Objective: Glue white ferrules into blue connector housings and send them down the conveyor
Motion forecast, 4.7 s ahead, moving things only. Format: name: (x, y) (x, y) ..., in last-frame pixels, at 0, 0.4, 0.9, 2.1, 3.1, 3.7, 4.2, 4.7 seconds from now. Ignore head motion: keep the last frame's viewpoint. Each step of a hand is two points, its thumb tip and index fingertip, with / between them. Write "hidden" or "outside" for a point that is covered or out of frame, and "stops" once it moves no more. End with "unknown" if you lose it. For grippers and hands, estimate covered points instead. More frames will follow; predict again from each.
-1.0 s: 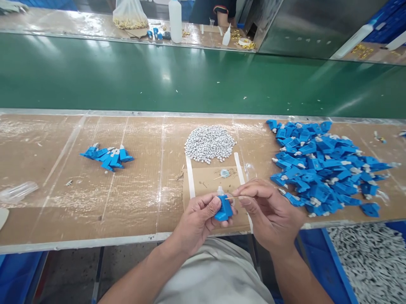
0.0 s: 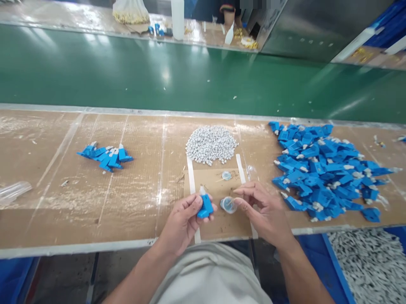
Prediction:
blue connector housing: (205, 206) (201, 210) (203, 210) (227, 203) (225, 203) (176, 186) (131, 162) (131, 162)
thin wooden glue stick: (233, 198) (217, 181) (217, 181) hidden hidden hidden hidden hidden
left hand: (202, 197)/(211, 201) (195, 196)/(205, 199) (195, 195)/(205, 201) (232, 194)/(240, 205) (233, 197)/(240, 208) (189, 184)/(190, 179) (198, 187)/(204, 179) (242, 204)/(248, 200)
right hand: (238, 197)/(235, 194) (225, 164)/(223, 166) (222, 162)/(221, 167) (244, 193)/(238, 199) (242, 197)/(227, 184) (249, 188)/(235, 174) (277, 160)/(286, 165) (282, 151)/(292, 162)

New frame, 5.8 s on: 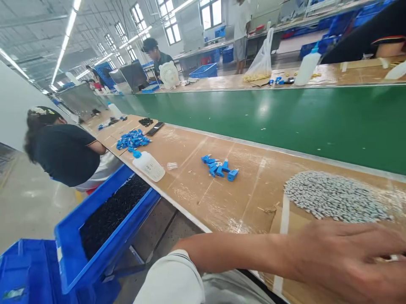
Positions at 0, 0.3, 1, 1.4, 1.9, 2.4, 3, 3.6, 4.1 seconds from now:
blue connector housing: hidden (313, 202) (311, 219) (348, 249) (383, 275) (382, 278) (330, 247) (304, 235) (302, 236)
thin wooden glue stick: hidden hidden (368, 283) outside outside outside outside (351, 222) hidden

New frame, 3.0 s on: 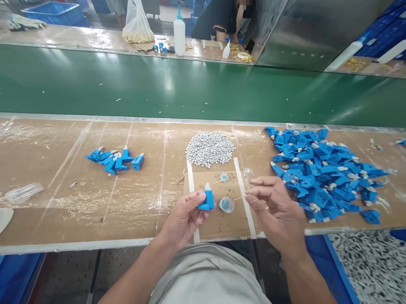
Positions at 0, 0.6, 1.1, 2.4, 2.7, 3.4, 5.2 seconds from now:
blue connector housing: (206, 200) (191, 198) (182, 194) (219, 199) (213, 199) (210, 198) hidden
blue connector housing: hidden hidden hidden hidden hidden (262, 128) (260, 120)
thin wooden glue stick: (240, 198) (214, 170) hidden hidden hidden hidden hidden
left hand: (207, 193)/(209, 202) (193, 194)/(197, 198) (191, 193)/(197, 201) (218, 191)/(222, 201) (216, 193)/(222, 198) (214, 192)/(219, 196) unknown
right hand: (249, 196)/(246, 195) (219, 170)/(216, 173) (211, 166)/(207, 173) (235, 197)/(233, 199) (229, 193)/(227, 195) (220, 193)/(220, 198) (256, 119)/(258, 115)

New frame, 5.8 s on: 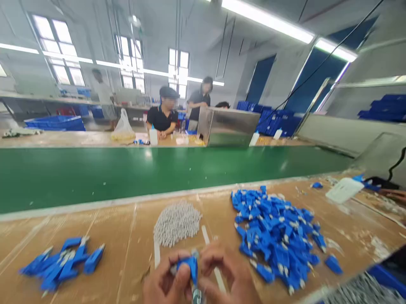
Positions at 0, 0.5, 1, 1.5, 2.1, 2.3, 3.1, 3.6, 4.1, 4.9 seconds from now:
blue connector housing: (188, 266) (166, 277) (175, 281) (197, 295) (196, 300) (195, 301) (166, 302) hidden hidden (183, 296)
thin wooden glue stick: hidden (201, 251) (207, 287) (208, 278) (205, 280) (204, 282) (212, 258) (203, 258) (195, 257) (195, 257)
small white ferrule: hidden hidden hidden hidden hidden hidden hidden hidden (175, 235) (202, 266)
left hand: (187, 254)/(186, 249) (173, 282)/(168, 266) (174, 275)/(181, 266) (196, 285)/(202, 281) (195, 290)/(201, 284) (194, 290)/(201, 285) (167, 294)/(173, 286) unknown
right hand: (203, 266)/(204, 256) (207, 282)/(207, 277) (209, 287)/(209, 296) (220, 270)/(217, 273) (211, 273)/(207, 279) (209, 279)/(205, 282) (209, 259)/(207, 260) (175, 240)/(174, 244) (175, 237)/(176, 239) (204, 265)/(199, 264)

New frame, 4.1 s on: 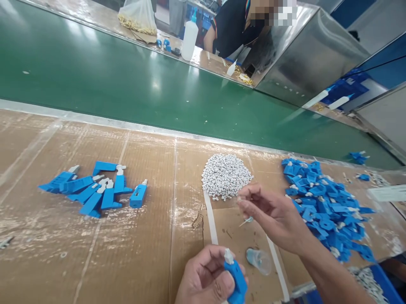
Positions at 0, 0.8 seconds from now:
small white ferrule: (239, 199) (334, 276)
right hand: (241, 203)/(239, 205) (340, 277)/(324, 270)

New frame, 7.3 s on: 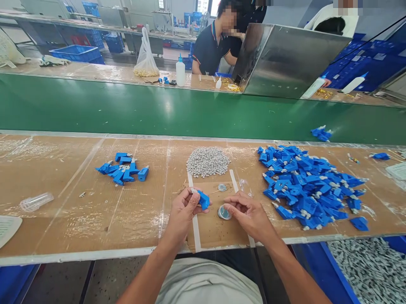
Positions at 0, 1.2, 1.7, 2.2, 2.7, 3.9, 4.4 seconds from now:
blue connector housing: (202, 199) (223, 213) (223, 214) (220, 214) (200, 206) (191, 205) (210, 204)
thin wooden glue stick: (219, 189) (233, 204) (229, 205) (226, 207) (230, 198) (213, 191) hidden
small white ferrule: hidden hidden hidden hidden hidden (209, 174) (226, 194)
left hand: (200, 192)/(202, 193) (223, 205)/(232, 207) (222, 206)/(233, 213) (222, 207)/(232, 211) (197, 199)/(205, 196) (189, 199)/(198, 194) (209, 197)/(219, 192)
right hand: (225, 205)/(223, 203) (242, 203)/(240, 203) (236, 205)/(234, 202) (233, 210)/(231, 209) (237, 202)/(232, 200) (209, 176)/(209, 177) (228, 193)/(226, 194)

